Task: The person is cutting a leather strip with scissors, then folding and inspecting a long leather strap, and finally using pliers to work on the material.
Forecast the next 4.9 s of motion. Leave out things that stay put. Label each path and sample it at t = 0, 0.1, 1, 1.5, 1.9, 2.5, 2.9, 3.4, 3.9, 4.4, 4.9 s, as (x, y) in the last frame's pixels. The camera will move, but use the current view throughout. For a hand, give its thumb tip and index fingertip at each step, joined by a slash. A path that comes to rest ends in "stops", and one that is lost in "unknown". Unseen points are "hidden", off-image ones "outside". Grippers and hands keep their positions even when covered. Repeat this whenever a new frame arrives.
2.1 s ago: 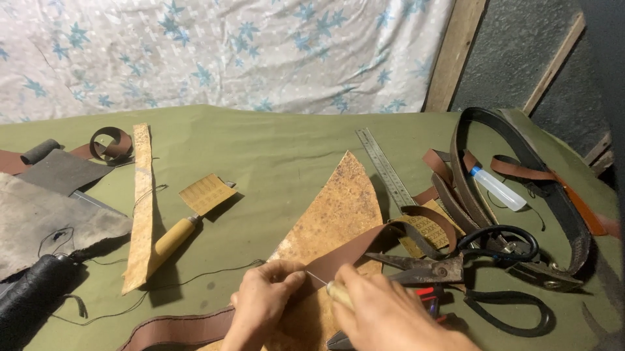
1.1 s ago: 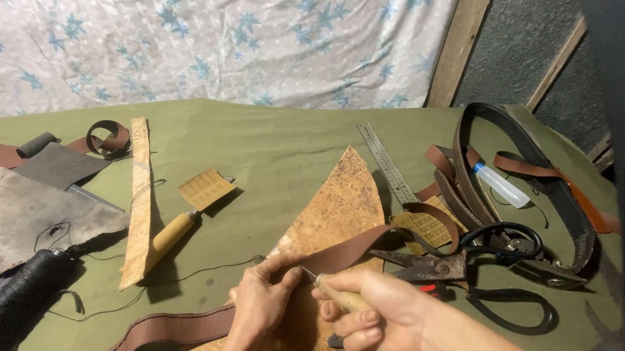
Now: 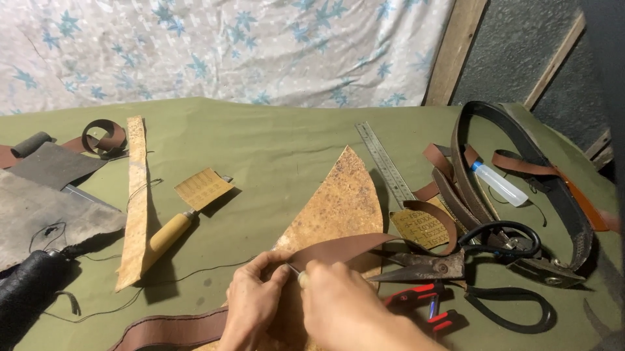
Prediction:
long brown leather strap: (311, 254) (310, 254) (306, 260) (310, 255) (327, 256) (342, 264) (346, 262) (357, 275) stops
awl with pale wooden handle: (303, 279) (302, 275) (300, 288) (314, 284) (310, 296) (314, 290) (307, 284) (309, 321) (299, 280) (301, 287) (316, 323)
left hand: (285, 268)/(294, 261) (285, 268)/(293, 260) (283, 273)/(289, 265) (288, 261)/(286, 262) (290, 267)/(291, 272) (288, 268)/(291, 273) (287, 269)/(289, 273) (284, 269)/(286, 273) (286, 268)/(288, 265) (283, 274)/(288, 275) (287, 267)/(288, 272)
right hand: (308, 283)/(316, 292) (303, 276)/(308, 297) (306, 310)/(308, 297) (321, 287)/(313, 289) (302, 308)/(302, 235) (310, 299)/(292, 265) (295, 288)/(288, 278) (286, 282)/(283, 264) (296, 293)/(287, 259) (295, 294)/(282, 263) (281, 276)/(287, 254)

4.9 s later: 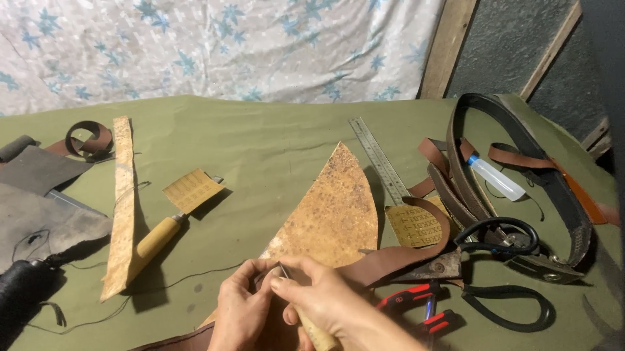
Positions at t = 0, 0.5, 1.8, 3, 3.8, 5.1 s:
long brown leather strap: (352, 273) (349, 276) (358, 272) (351, 271) (351, 272) (334, 274)
awl with pale wooden handle: (312, 327) (308, 299) (308, 289) (293, 281) (292, 279) (291, 287)
left hand: (281, 270)/(282, 275) (285, 274)/(293, 270) (286, 271)/(292, 257) (281, 272)/(295, 268) (279, 270)/(293, 269) (278, 273)/(285, 273)
right hand: (275, 280)/(282, 257) (304, 312)/(283, 265) (300, 301)/(296, 259) (293, 286)/(298, 260) (299, 283)/(307, 253) (295, 314)/(297, 279)

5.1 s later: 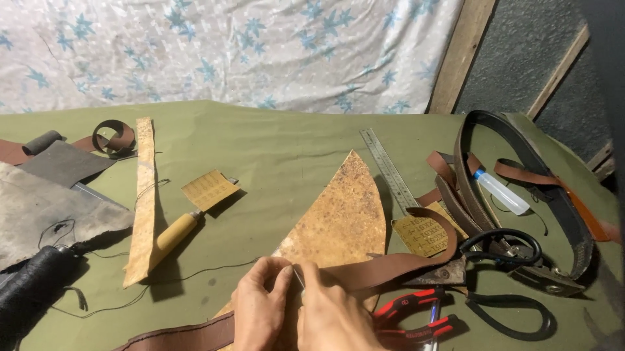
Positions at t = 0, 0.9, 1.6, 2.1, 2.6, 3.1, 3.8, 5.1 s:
long brown leather strap: (342, 276) (338, 270) (345, 284) (345, 283) (350, 280) (346, 282) (330, 277) (321, 275)
awl with pale wooden handle: (301, 286) (301, 292) (297, 295) (306, 298) (307, 299) (300, 294) hidden hidden
left hand: (288, 272)/(294, 273) (283, 273)/(286, 281) (278, 270)/(282, 278) (268, 264)/(286, 264) (292, 258)/(307, 255) (285, 256)/(301, 264) (282, 257)/(292, 270) (263, 254)/(280, 274)
right hand: (303, 311)/(306, 278) (301, 303)/(305, 250) (298, 304)/(291, 286) (308, 311)/(298, 275) (298, 299)/(300, 263) (291, 301)/(294, 257) (281, 302)/(293, 247) (279, 306)/(265, 260)

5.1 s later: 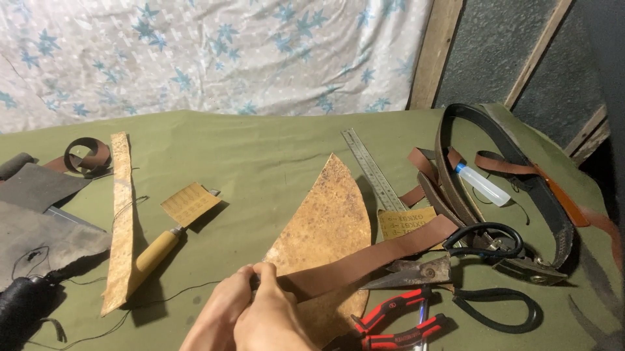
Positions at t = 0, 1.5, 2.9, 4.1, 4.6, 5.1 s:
long brown leather strap: (308, 283) (318, 259) (306, 249) (330, 253) (331, 253) (341, 247)
awl with pale wooden handle: hidden hidden (309, 290) (319, 290) (306, 286) (315, 276)
left hand: (248, 266)/(267, 284) (277, 256)/(292, 260) (280, 257)/(287, 266) (288, 262)/(294, 257) (289, 273)/(296, 269) (291, 259)/(299, 245)
right hand: (263, 320)/(249, 273) (294, 264)/(303, 293) (301, 265)/(293, 301) (314, 296)/(290, 248) (305, 294)/(291, 266) (306, 278)/(296, 250)

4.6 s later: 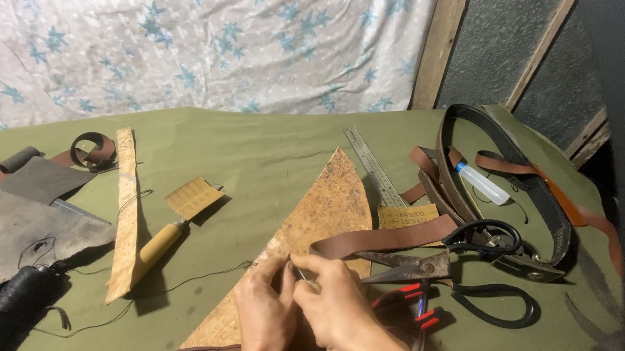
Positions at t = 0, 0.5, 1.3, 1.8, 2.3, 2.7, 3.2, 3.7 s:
awl with pale wooden handle: (305, 279) (314, 269) (308, 277) (306, 278) hidden hidden hidden hidden
left hand: (288, 266)/(296, 262) (291, 253)/(299, 239) (297, 249)/(308, 258) (298, 247)/(309, 263) (294, 247)/(300, 269) (293, 248)/(298, 262) (296, 253)/(308, 260) (297, 252)/(291, 257)
right hand: (304, 286)/(290, 259) (305, 270)/(296, 243) (304, 279)/(299, 244) (313, 290)/(303, 250) (319, 285)/(302, 248) (304, 271)/(297, 267) (315, 292)/(299, 254) (306, 301)/(302, 247)

